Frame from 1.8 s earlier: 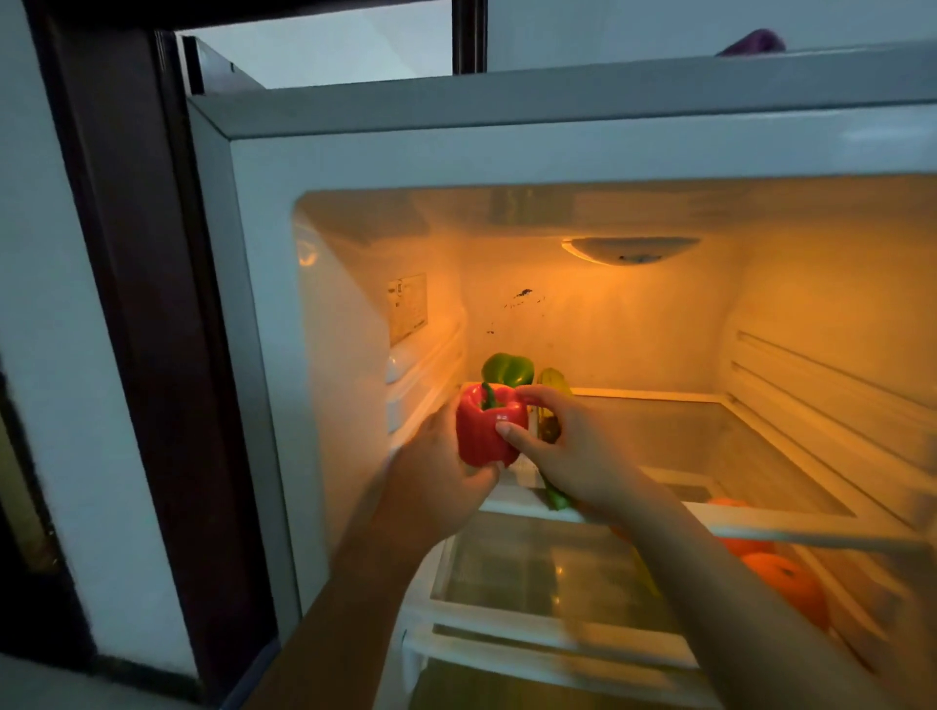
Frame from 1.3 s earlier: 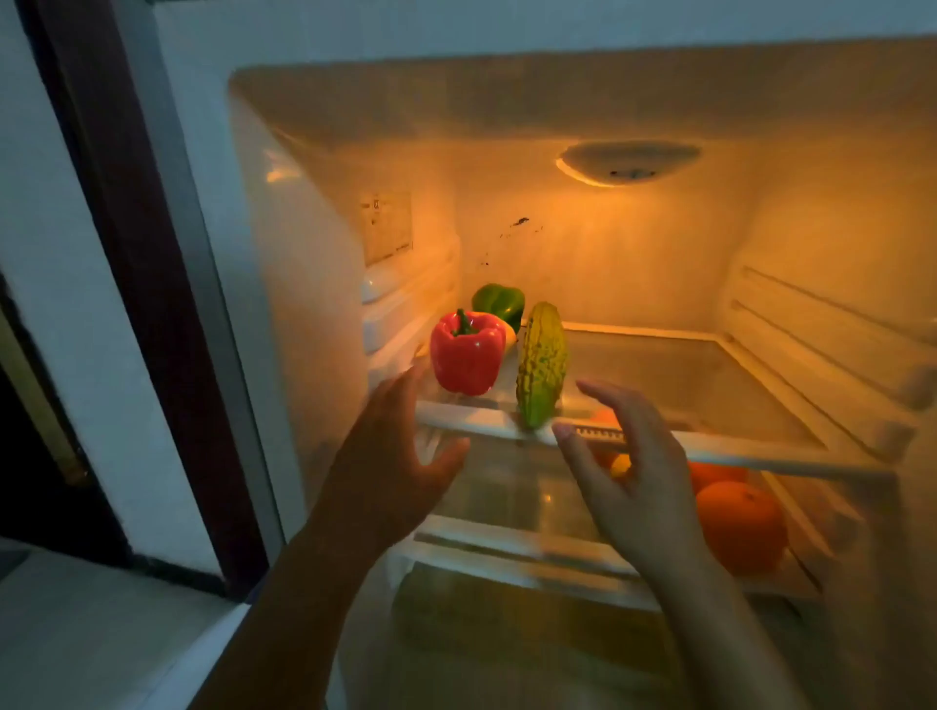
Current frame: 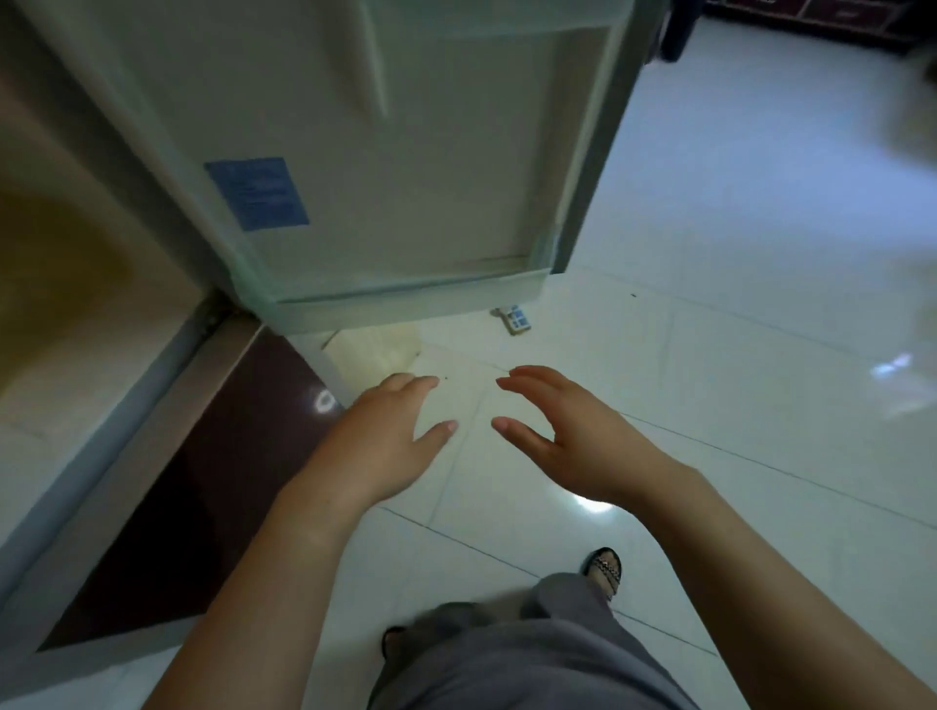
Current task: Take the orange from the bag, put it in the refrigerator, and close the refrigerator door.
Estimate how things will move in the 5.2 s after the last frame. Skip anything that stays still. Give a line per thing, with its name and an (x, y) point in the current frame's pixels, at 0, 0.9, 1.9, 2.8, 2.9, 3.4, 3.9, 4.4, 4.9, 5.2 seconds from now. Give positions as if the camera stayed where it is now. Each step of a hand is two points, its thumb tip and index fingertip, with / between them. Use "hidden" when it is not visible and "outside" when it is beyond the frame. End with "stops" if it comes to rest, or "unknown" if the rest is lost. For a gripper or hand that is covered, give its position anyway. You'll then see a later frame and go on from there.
orange: hidden hidden hidden (266, 262) (266, 262) (266, 262) (266, 262) (273, 274) (221, 158) (214, 83)
left hand: (458, 411)/(442, 362) (791, 176)/(765, 155) (530, 45)/(500, 51) (278, 174)/(261, 176) (272, 192)/(256, 191) (285, 265)/(252, 269) (296, 272)/(261, 290) (290, 272)/(266, 283) (239, 169)/(217, 174) (223, 94)/(194, 90)
right hand: (490, 416)/(491, 370) (831, 168)/(811, 161) (536, 9)/(519, 11) (295, 120)/(273, 123) (284, 145)/(262, 148) (255, 227)/(238, 236) (263, 251)/(248, 260) (282, 270)/(251, 275) (236, 153)/(205, 147) (235, 83)/(188, 64)

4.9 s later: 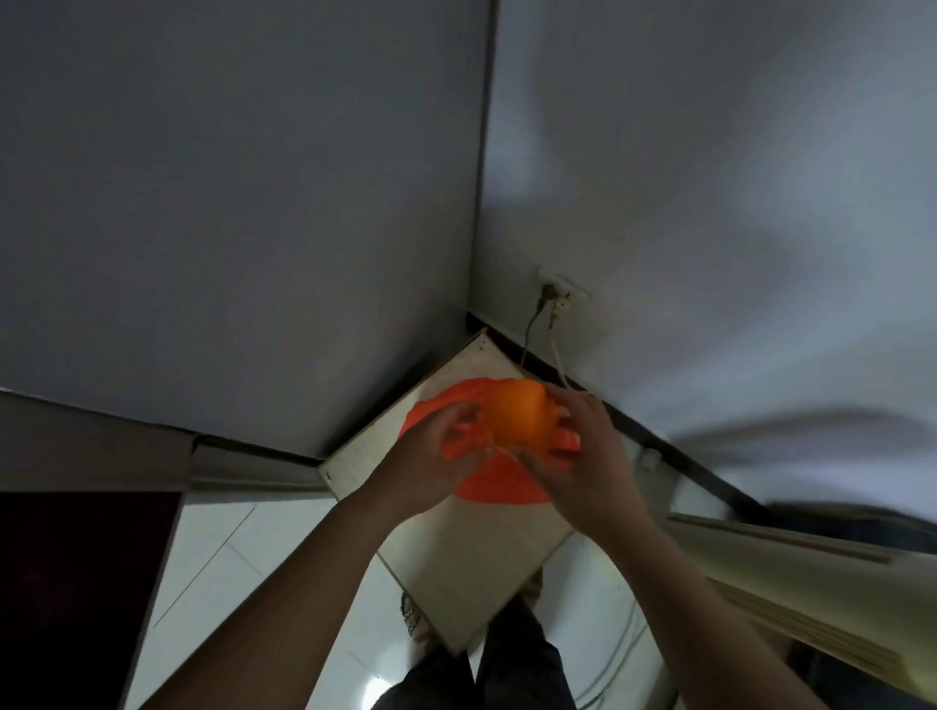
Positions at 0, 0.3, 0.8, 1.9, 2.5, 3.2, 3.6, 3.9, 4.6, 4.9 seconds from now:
orange: (518, 414) (592, 456) (486, 538) outside hidden hidden hidden hidden hidden hidden
left hand: (492, 445)/(490, 402) (550, 476)/(564, 406) (454, 633)/(446, 532) outside unknown
right hand: (508, 450)/(542, 385) (571, 519)/(639, 396) (475, 624)/(480, 467) outside unknown

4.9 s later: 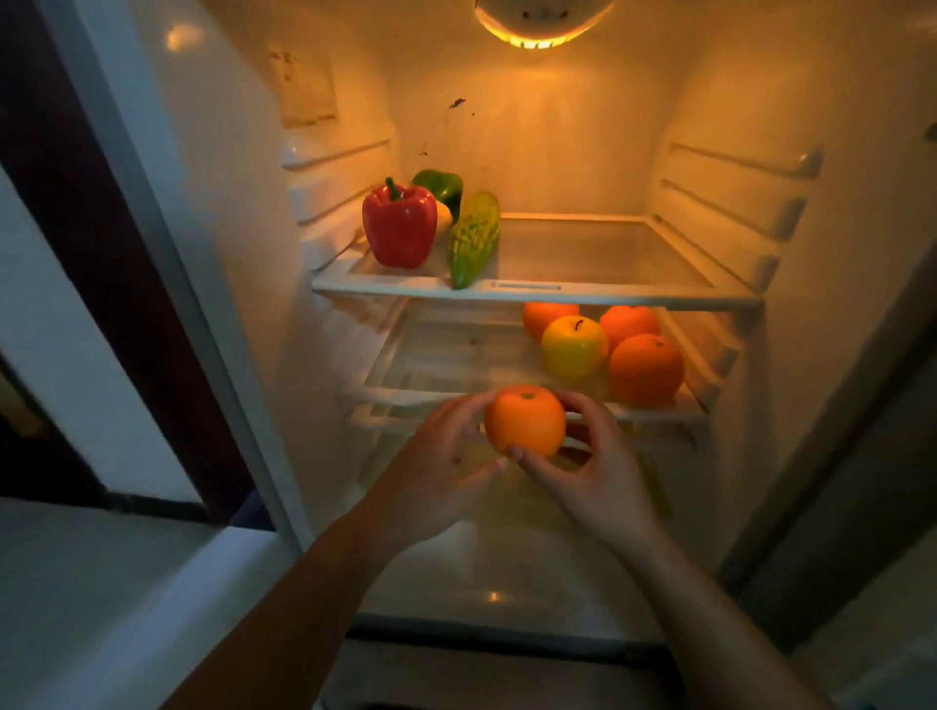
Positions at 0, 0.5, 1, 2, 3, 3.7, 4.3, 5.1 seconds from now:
orange: (526, 423) (507, 370) (499, 363) (533, 363) (573, 357) stops
left hand: (510, 461)/(505, 391) (512, 379)/(501, 340) (504, 368)/(491, 329) (539, 378)/(528, 336) (570, 374)/(563, 331) (545, 428)/(536, 379) outside/(535, 700) unknown
right hand: (509, 454)/(543, 396) (537, 406)/(566, 354) (535, 403)/(551, 350) (571, 404)/(584, 360) (609, 401)/(628, 350) (602, 468)/(615, 415) outside unknown

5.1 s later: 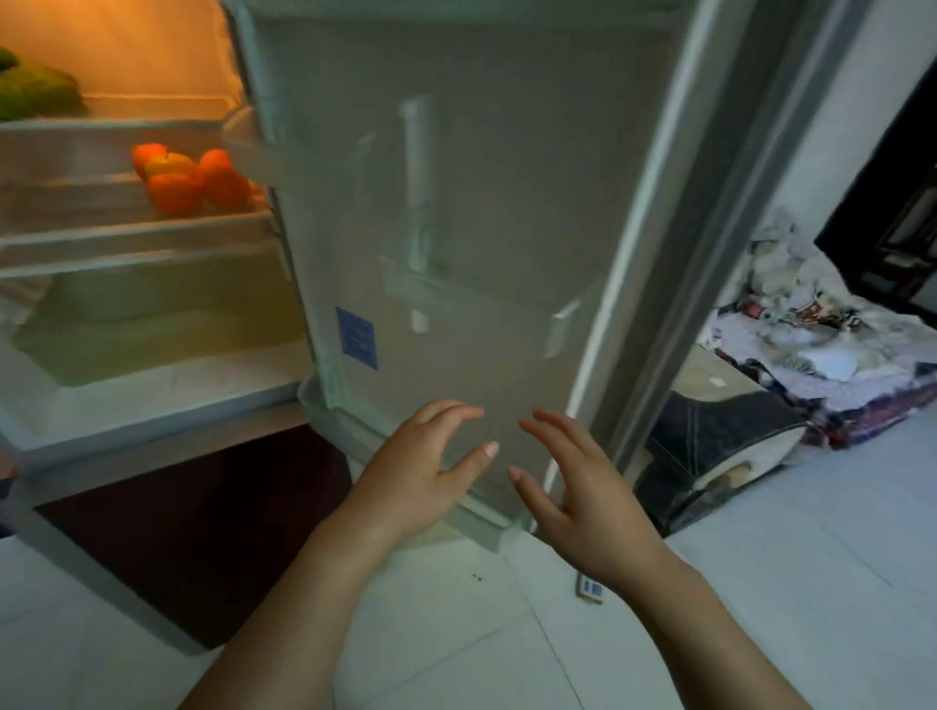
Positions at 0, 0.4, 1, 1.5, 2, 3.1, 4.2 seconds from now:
dark red refrigerator door: (498, 242) (498, 242) (459, 203) (378, 223) (66, 240) (26, 104) outside
left hand: (496, 439)/(489, 402) (599, 434)/(567, 375) (613, 464)/(551, 374) (389, 625)/(340, 493) outside outside outside
right hand: (507, 469)/(513, 411) (673, 431)/(667, 384) (654, 428)/(678, 344) (513, 648)/(499, 523) outside outside outside

